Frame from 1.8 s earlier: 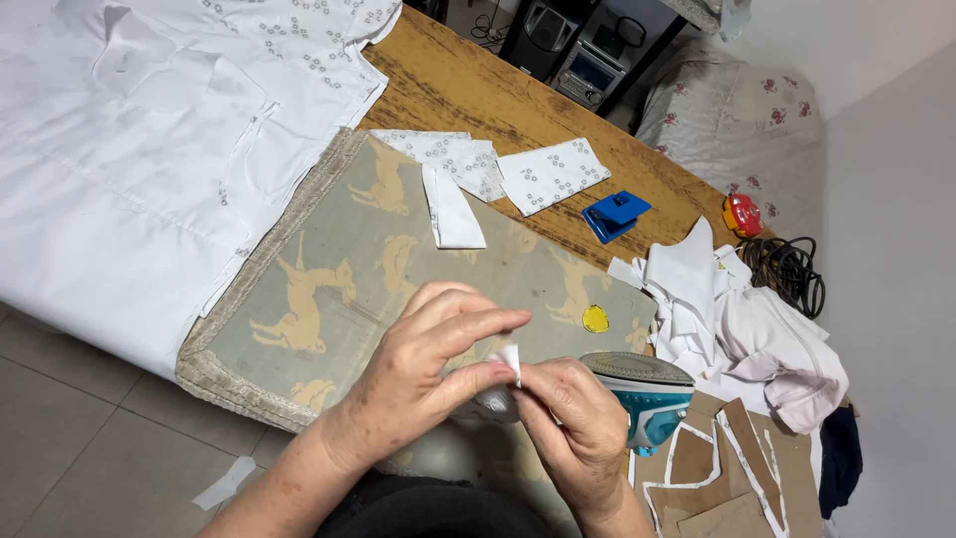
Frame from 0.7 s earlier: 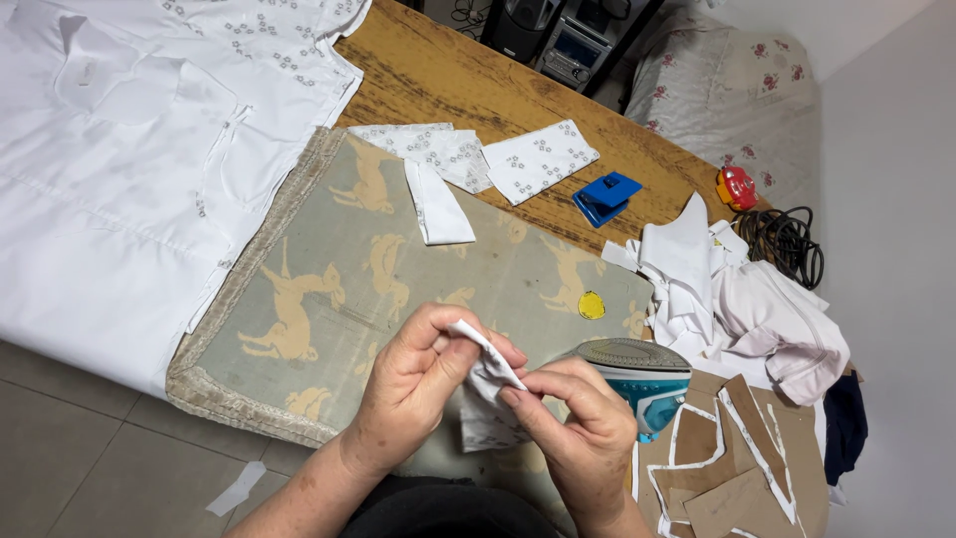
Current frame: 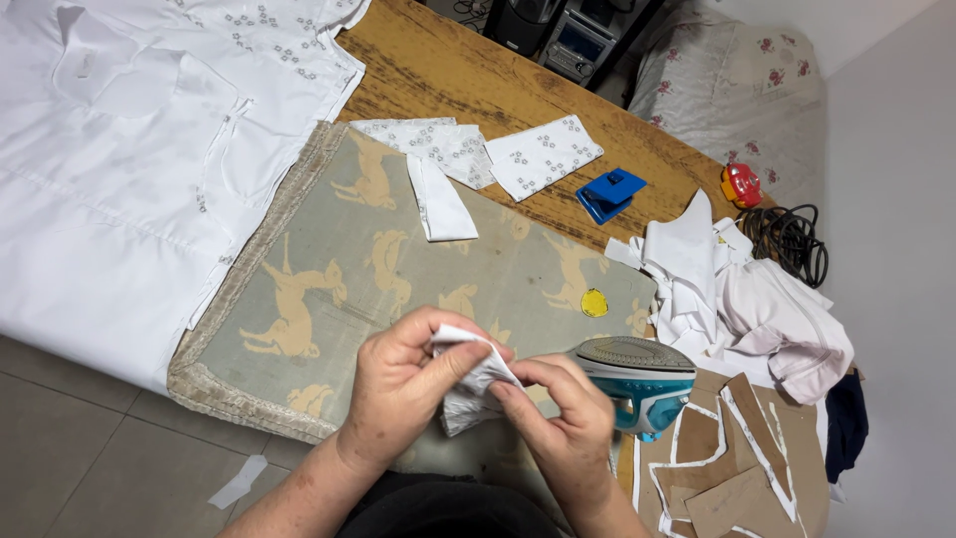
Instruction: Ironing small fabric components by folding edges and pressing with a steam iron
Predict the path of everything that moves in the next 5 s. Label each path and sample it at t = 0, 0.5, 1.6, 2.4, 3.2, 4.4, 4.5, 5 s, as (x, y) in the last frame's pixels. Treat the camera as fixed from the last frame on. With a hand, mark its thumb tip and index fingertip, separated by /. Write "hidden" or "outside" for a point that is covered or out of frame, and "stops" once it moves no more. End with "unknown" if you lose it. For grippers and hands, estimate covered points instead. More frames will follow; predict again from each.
teal and white steam iron: (639, 381) (639, 381) (547, 373) (530, 297) (523, 379) (531, 372) (533, 371) (544, 371)
curved white fabric piece with floral side: (472, 380) (466, 404) (473, 389) (491, 364) (473, 397) (482, 390) stops
left hand: (485, 346)/(486, 340) (508, 329)/(501, 327) (515, 314)/(506, 309) (483, 431)/(491, 408) (445, 464)/(422, 459) (479, 427)/(453, 408) (475, 425)/(455, 415) (479, 413)/(462, 395)
right hand: (496, 387)/(508, 371) (490, 398)/(486, 412) (539, 380)/(559, 370) (522, 288)/(538, 273) (506, 373)/(503, 335) (514, 365)/(512, 324) (513, 362)/(511, 322) (520, 367)/(512, 324)

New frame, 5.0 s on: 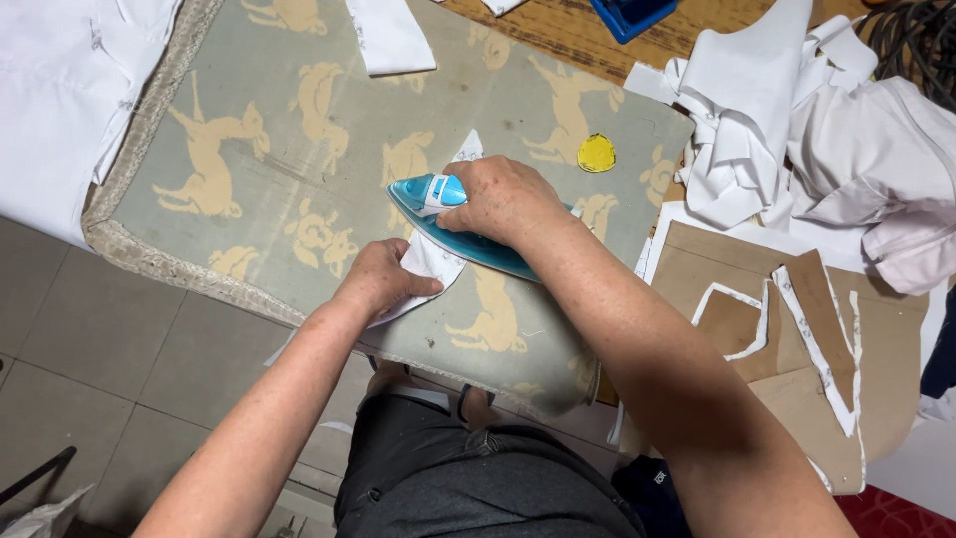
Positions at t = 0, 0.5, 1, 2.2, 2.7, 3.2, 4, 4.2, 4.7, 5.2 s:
teal and white steam iron: (466, 224) (466, 235) (463, 257) (438, 285) (428, 293) (418, 306) (403, 322) (392, 331) (379, 329) (403, 330)
curved white fabric piece with floral side: (436, 254) (429, 260) (447, 211) (436, 219) (432, 216) (424, 227) (429, 234) (429, 240) (429, 240) (438, 237)
left hand: (430, 285)/(415, 265) (434, 288)/(416, 273) (421, 286)/(402, 282) (403, 324)/(378, 311) (401, 322)/(376, 313) (380, 329)/(360, 318) (375, 333)/(353, 324) (336, 330)/(327, 322) (402, 195)/(383, 170) (461, 208)/(445, 188)
right hand: (450, 222)/(448, 170) (447, 242)/(442, 186) (451, 264)/(444, 207) (420, 285)/(425, 230) (403, 285)/(425, 233) (391, 295)/(416, 244) (377, 315)/(405, 263) (360, 327)/(391, 272) (337, 349)/(361, 298) (366, 361)/(372, 304)

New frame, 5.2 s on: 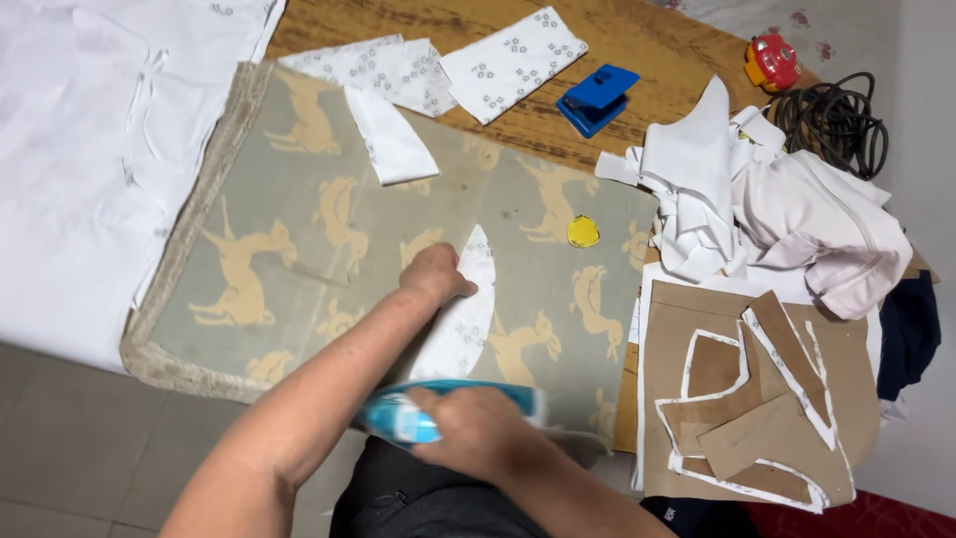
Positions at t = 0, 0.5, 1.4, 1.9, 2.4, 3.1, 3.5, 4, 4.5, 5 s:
teal and white steam iron: (445, 414) (551, 371) (482, 371) (476, 367) (476, 352) (481, 326) (479, 321) (474, 303) (473, 296) (474, 295)
curved white fabric piece with floral side: (460, 321) (537, 191) (408, 313) (413, 316) (412, 315) (416, 303) stops
left hand: (473, 291)/(455, 273) (523, 210)/(520, 201) (385, 297)/(405, 290) (463, 256)/(451, 232) (457, 249)/(446, 233) (456, 245)/(443, 225) (457, 245)/(448, 220) (450, 239)/(441, 212) (446, 238)/(440, 215) (441, 240)/(442, 210)
right hand: (418, 450)/(412, 393) (542, 350)/(555, 332) (468, 368)/(507, 341) (441, 364)/(482, 339) (447, 342)/(488, 330) (453, 325)/(490, 314) (452, 324)/(494, 314) (456, 308)/(498, 295) (454, 303)/(497, 291) (456, 301)/(497, 287)

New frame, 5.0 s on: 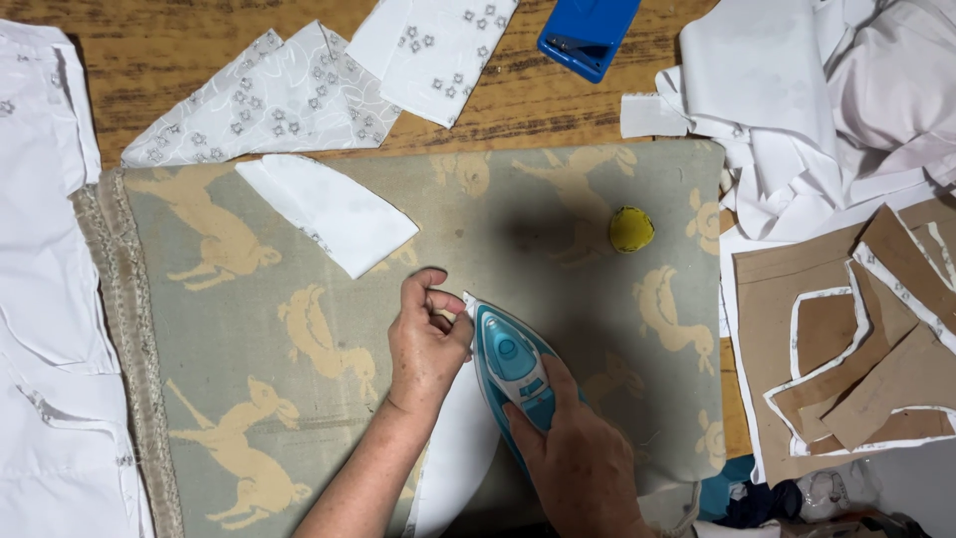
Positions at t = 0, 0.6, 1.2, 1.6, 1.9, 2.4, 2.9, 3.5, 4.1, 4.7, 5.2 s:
teal and white steam iron: (529, 386) (526, 389) (479, 334) (482, 395) (484, 481) outside outside (518, 398) (653, 411) (581, 476) (546, 444)
curved white fabric piece with floral side: (462, 426) (459, 426) (449, 471) (437, 479) (431, 533) outside outside (463, 468) (492, 381) (473, 329) (457, 318)
left hand: (458, 318)/(444, 279) (470, 281)/(461, 276) (433, 421)/(440, 409) (472, 531)/(441, 487) outside outside outside (485, 462)/(474, 449) (493, 331)/(481, 301) (431, 292)/(422, 280) (448, 373)/(428, 338)
right hand: (513, 409)/(551, 357) (503, 410)/(541, 356) (458, 326)/(498, 278) (451, 403)/(469, 333) (457, 498)/(461, 418) outside/(414, 516) outside (487, 397)/(510, 333) (641, 397)/(674, 348) (568, 473)/(590, 427) (519, 437)/(555, 391)

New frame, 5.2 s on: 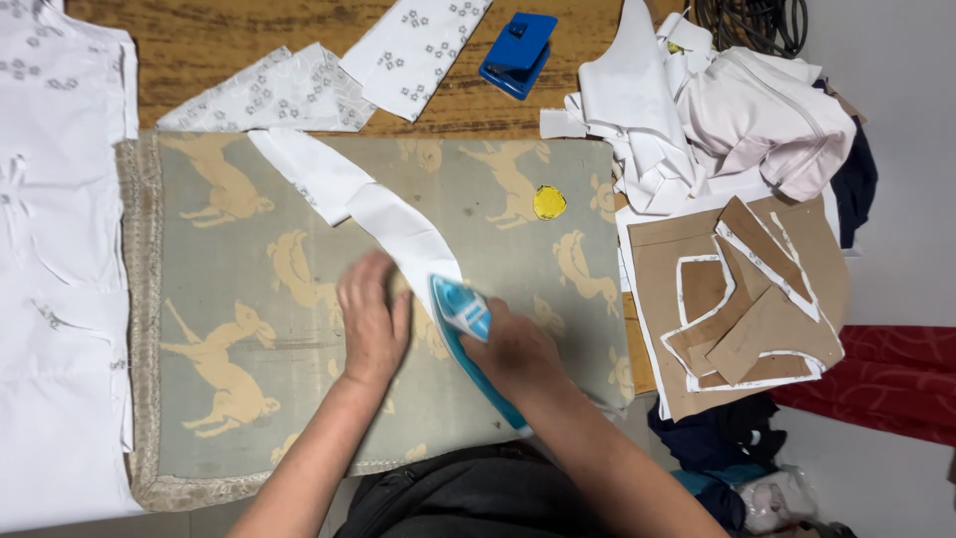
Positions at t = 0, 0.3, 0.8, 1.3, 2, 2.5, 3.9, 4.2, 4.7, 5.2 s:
teal and white steam iron: (478, 347) (519, 401) (528, 356) (502, 289) (495, 301) (480, 347) (449, 295) (434, 267) (409, 242) (410, 253)
curved white fabric piece with floral side: (411, 242) (424, 257) (422, 259) (415, 255) (415, 257) (419, 264) (403, 236) (395, 230) (377, 244) (372, 261)
left hand: (402, 287)/(388, 255) (444, 325)/(457, 313) (448, 325)/(448, 325) (445, 322)/(443, 321) (460, 365)/(464, 346) (360, 353)/(357, 349) (373, 175)/(357, 175) (375, 175)/(362, 175) (362, 178)/(354, 167) (357, 185)/(344, 170)
right hand: (456, 332)/(487, 312) (516, 404)/(524, 361) (516, 356)/(533, 315) (495, 297)/(490, 252) (500, 313)/(479, 270) (482, 362)/(461, 326) (445, 285)/(469, 257) (425, 253)/(451, 230) (400, 222)/(430, 202) (396, 235)/(429, 217)

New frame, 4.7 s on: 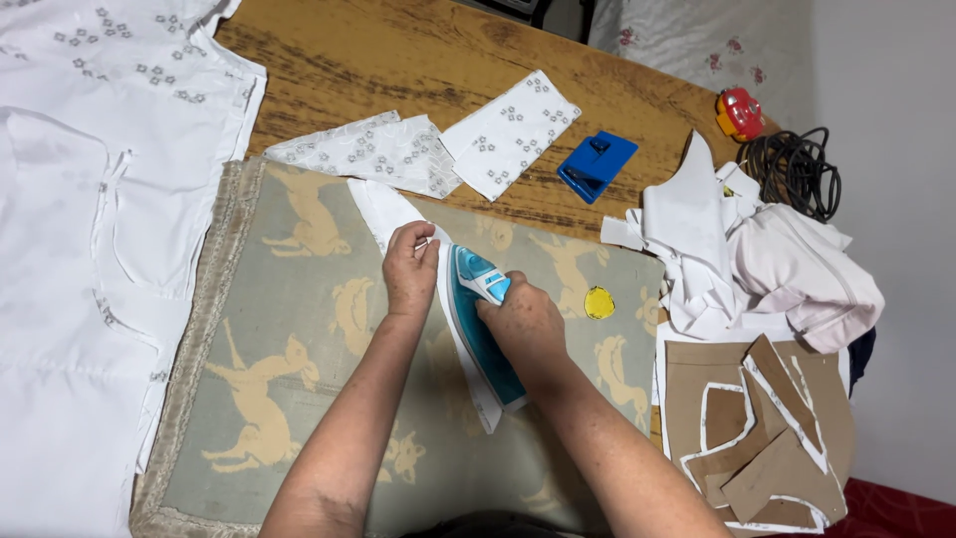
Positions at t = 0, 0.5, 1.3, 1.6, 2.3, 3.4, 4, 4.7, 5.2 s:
teal and white steam iron: (484, 321) (475, 332) (508, 395) (578, 396) (673, 438) stops
curved white fabric piece with floral side: (447, 314) (442, 326) (461, 311) (457, 329) (194, 387) (205, 378) stops
curved white fabric piece with floral lining: (384, 209) (384, 209) (384, 209) (384, 209) (384, 209) (512, 511) (462, 527) (459, 489) (425, 467)
left hand: (434, 241)/(430, 230) (427, 246)/(421, 231) (432, 244)/(413, 216) (381, 263)/(341, 243) (309, 345)/(304, 332) outside/(492, 532) (433, 529)/(420, 535) (492, 467)/(481, 446) (431, 457)/(418, 440)
right hand: (480, 301)/(506, 286) (469, 310)/(497, 297) (500, 368)/(527, 353) (575, 371)/(603, 346) (642, 448)/(657, 434) (607, 483)/(497, 469) outside/(525, 461) (526, 449)/(527, 425) (524, 442)/(529, 446)

